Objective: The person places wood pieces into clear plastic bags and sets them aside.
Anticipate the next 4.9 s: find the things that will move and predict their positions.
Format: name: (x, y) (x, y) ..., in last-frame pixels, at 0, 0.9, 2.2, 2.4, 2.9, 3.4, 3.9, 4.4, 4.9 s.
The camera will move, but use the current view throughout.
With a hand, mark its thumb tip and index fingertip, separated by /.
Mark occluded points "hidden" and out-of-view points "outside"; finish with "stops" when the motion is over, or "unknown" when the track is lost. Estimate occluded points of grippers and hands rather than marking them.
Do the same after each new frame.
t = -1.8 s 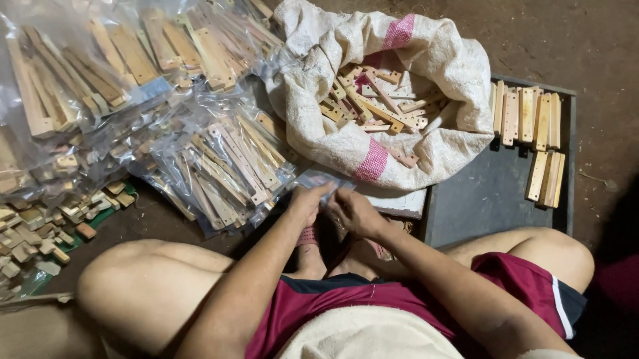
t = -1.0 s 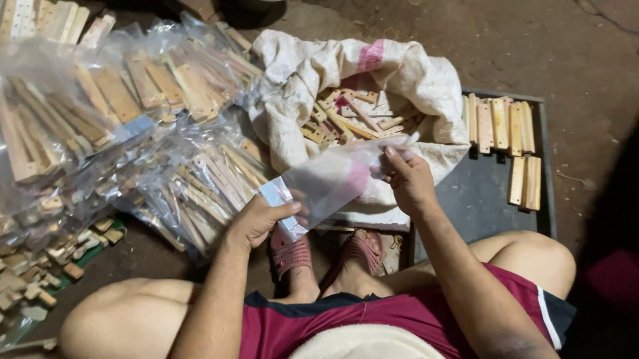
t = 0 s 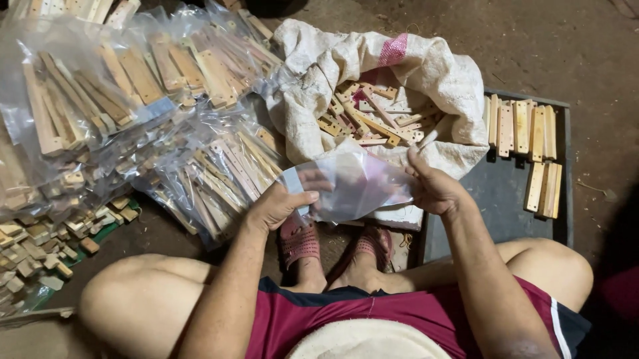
clear plastic bag: (346, 185) (347, 178) (379, 168) (381, 171) (377, 168) (370, 185) (361, 179) (384, 174) (451, 168)
left hand: (319, 196)/(324, 173) (348, 167)/(332, 170) (384, 163)/(363, 159) (365, 172)/(361, 165) (387, 150)/(367, 160) (354, 178)/(355, 180) (352, 166)/(351, 166) (378, 158)/(377, 158) (441, 153)/(443, 151)
right hand: (412, 150)/(400, 168) (340, 183)/(365, 131) (387, 164)/(391, 174) (396, 157)/(402, 168) (389, 156)/(393, 169) (380, 163)/(389, 175) (403, 155)/(404, 146) (468, 129)/(465, 134) (528, 203)/(553, 206)

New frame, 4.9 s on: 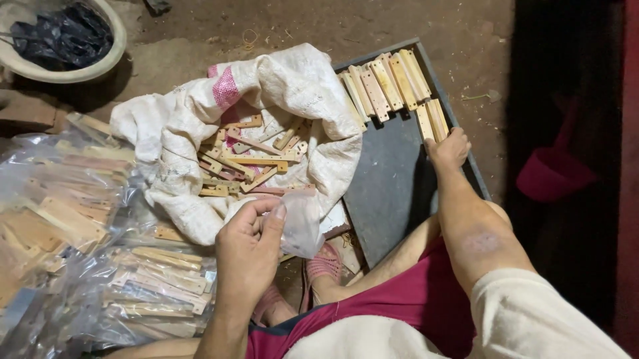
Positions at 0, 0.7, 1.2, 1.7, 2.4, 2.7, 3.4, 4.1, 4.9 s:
clear plastic bag: (300, 223) (297, 222) (288, 209) (287, 199) (309, 194) (296, 205) (300, 195) (306, 199) (316, 205)
yellowish wood piece: (440, 120) (401, 147) (422, 146) (321, 205) (303, 200) (286, 222) (296, 214) hidden hidden
pinkish wood piece: (434, 121) (434, 121) (434, 121) (434, 121) (434, 121) (434, 121) (391, 151) (337, 206) (308, 217)
left hand: (281, 217)/(285, 209) (280, 210)/(283, 204) (270, 190)/(276, 184) (275, 173)/(279, 166) (292, 174)/(298, 170) (283, 179)/(287, 170) (287, 181)/(291, 172) (295, 178)/(296, 177) (298, 203)/(297, 190)
right hand: (431, 144)/(451, 137) (392, 160)/(406, 166) (425, 152)/(424, 161) (357, 184)/(362, 170) (308, 179)/(326, 144) (360, 106)/(361, 113) (383, 175)/(397, 173) (371, 198)/(381, 195) (322, 188)/(319, 178)

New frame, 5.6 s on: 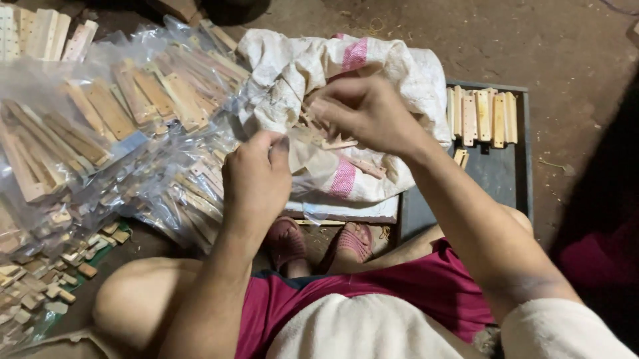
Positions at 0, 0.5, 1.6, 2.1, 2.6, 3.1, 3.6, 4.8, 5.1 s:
clear plastic bag: (308, 165) (285, 160) (300, 167) (302, 167) (306, 160) (301, 164) (286, 165) (339, 116) (355, 79)
drilled wood strip: hidden (379, 133) (307, 156) (295, 166) hidden hidden hidden hidden hidden
long pinkish wood strip: (351, 111) (351, 111) (351, 111) (351, 111) (361, 109) (353, 146) (290, 162) hidden hidden
left hand: (283, 151)/(287, 147) (271, 155)/(276, 154) (298, 153)/(303, 147) (285, 155)/(290, 151) (293, 152)/(299, 147) (288, 151)/(292, 150) (272, 152)/(282, 154) (309, 149)/(283, 99) (310, 137)/(331, 130)
right hand: (315, 113)/(311, 104) (376, 141)/(379, 131) (303, 166)/(306, 174) (355, 112)/(358, 111) (381, 130)/(384, 127) (408, 139)/(408, 141) (312, 141)/(305, 130) (349, 64)/(347, 83) outside

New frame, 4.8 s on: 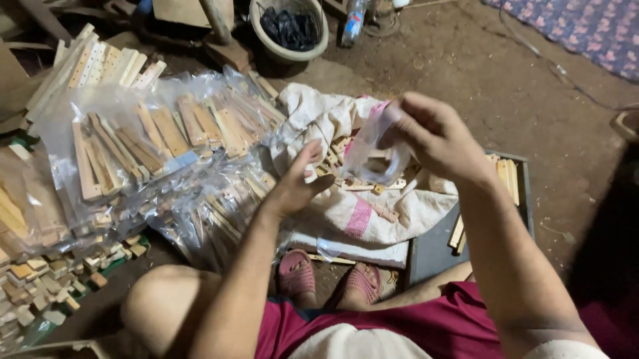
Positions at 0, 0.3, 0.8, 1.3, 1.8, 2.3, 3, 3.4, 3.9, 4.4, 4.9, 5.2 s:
clear plastic bag: (377, 150) (393, 122) (408, 118) (388, 149) (358, 159) (357, 164) (272, 186) (267, 181) (192, 121) (96, 123) (101, 147) (101, 147)
left hand: (343, 177)/(323, 137) (347, 166)/(362, 164) (347, 183)/(361, 167) (392, 188)/(390, 175) (343, 207)/(335, 200) (353, 197)/(341, 198) (288, 201)/(273, 198) (282, 195)/(269, 192) (199, 159)/(195, 161) (98, 146)/(82, 137) (197, 161)/(212, 158) (317, 171)/(310, 165)
right hand: (391, 112)/(386, 126) (452, 56)/(439, 66) (482, 39)/(473, 44) (404, 75)/(394, 76) (396, 161)/(394, 150) (378, 130)/(384, 115) (280, 229)/(289, 202) (280, 204)/(286, 188) (209, 177)/(210, 155) (119, 180)/(112, 165) (198, 182)/(187, 153) (342, 182)/(344, 178)

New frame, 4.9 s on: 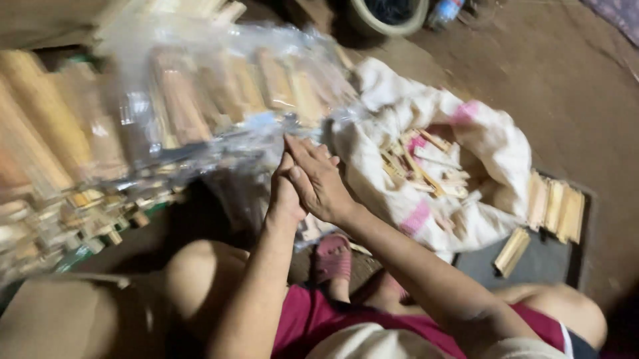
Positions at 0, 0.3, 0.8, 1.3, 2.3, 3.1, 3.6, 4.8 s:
clear plastic bag: hidden hidden hidden (400, 250) (400, 250) (392, 251) (389, 250) (435, 264)
white woven sack with pink stripe: (434, 165) (434, 165) (440, 172) (465, 177) (460, 173) (466, 175) stops
left hand: (288, 144)/(298, 142) (405, 184)/(391, 172) (403, 227)/(395, 201) (409, 188)/(407, 185) (410, 188)/(413, 184) (416, 190)/(418, 186) (415, 191)/(417, 187) (460, 235)/(460, 242)
right hand: (293, 171)/(287, 137) (416, 196)/(416, 192) (500, 234)/(498, 233) (412, 265)/(413, 259) (397, 248)/(405, 256) (395, 247)/(400, 255) (400, 247)/(400, 251) (477, 224)/(426, 227)

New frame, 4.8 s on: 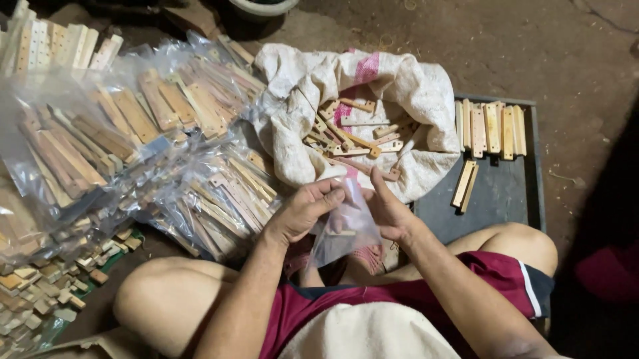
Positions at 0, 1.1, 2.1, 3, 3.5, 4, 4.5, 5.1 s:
clear plastic bag: (344, 221) (327, 185) (345, 193) (366, 195) (382, 183) (386, 181) (391, 182) (403, 181)
tan wood piece: (469, 187) (469, 187) (469, 187) (469, 187) (466, 184) (459, 196) (498, 147) (429, 178)
left hand: (342, 188)/(348, 194) (312, 150)/(323, 155) (357, 182)/(352, 190) (352, 191)/(350, 183) (379, 178)/(376, 165) (379, 171)/(382, 166) (383, 167)/(381, 164) (394, 162)/(392, 167)
right hand: (378, 170)/(344, 188) (378, 132)/(339, 153) (334, 202)/(350, 205) (386, 184)/(391, 192) (440, 197)/(466, 199) (437, 212)/(450, 221) (520, 171)/(517, 171) (435, 182)/(439, 166)

